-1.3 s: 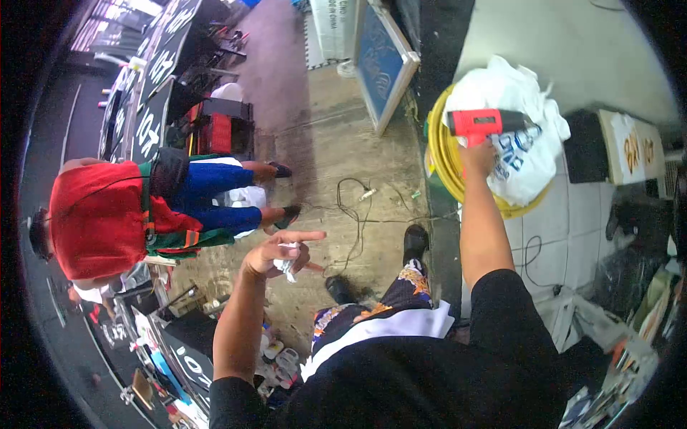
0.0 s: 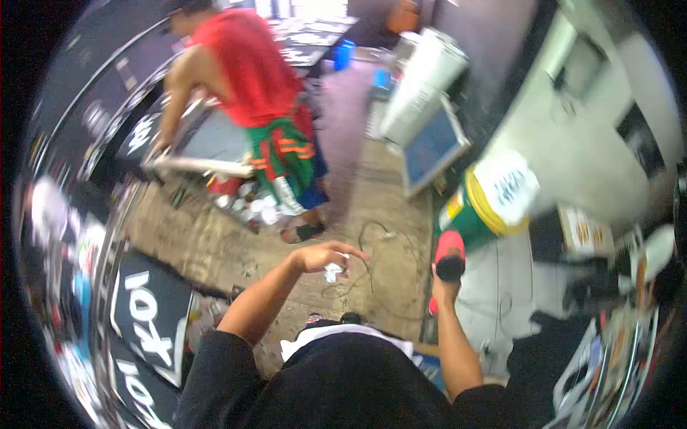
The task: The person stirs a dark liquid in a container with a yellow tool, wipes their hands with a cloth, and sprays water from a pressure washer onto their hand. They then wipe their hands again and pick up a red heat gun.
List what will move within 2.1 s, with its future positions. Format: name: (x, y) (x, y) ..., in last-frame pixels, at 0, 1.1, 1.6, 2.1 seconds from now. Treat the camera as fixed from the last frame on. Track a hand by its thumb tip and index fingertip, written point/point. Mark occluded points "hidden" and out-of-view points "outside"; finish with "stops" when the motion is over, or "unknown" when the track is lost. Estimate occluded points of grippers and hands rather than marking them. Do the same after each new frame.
red heat gun: (449, 261) outside outside outside
left hand: (347, 264)/(363, 258) outside outside outside
right hand: (433, 264)/(441, 264) outside outside outside

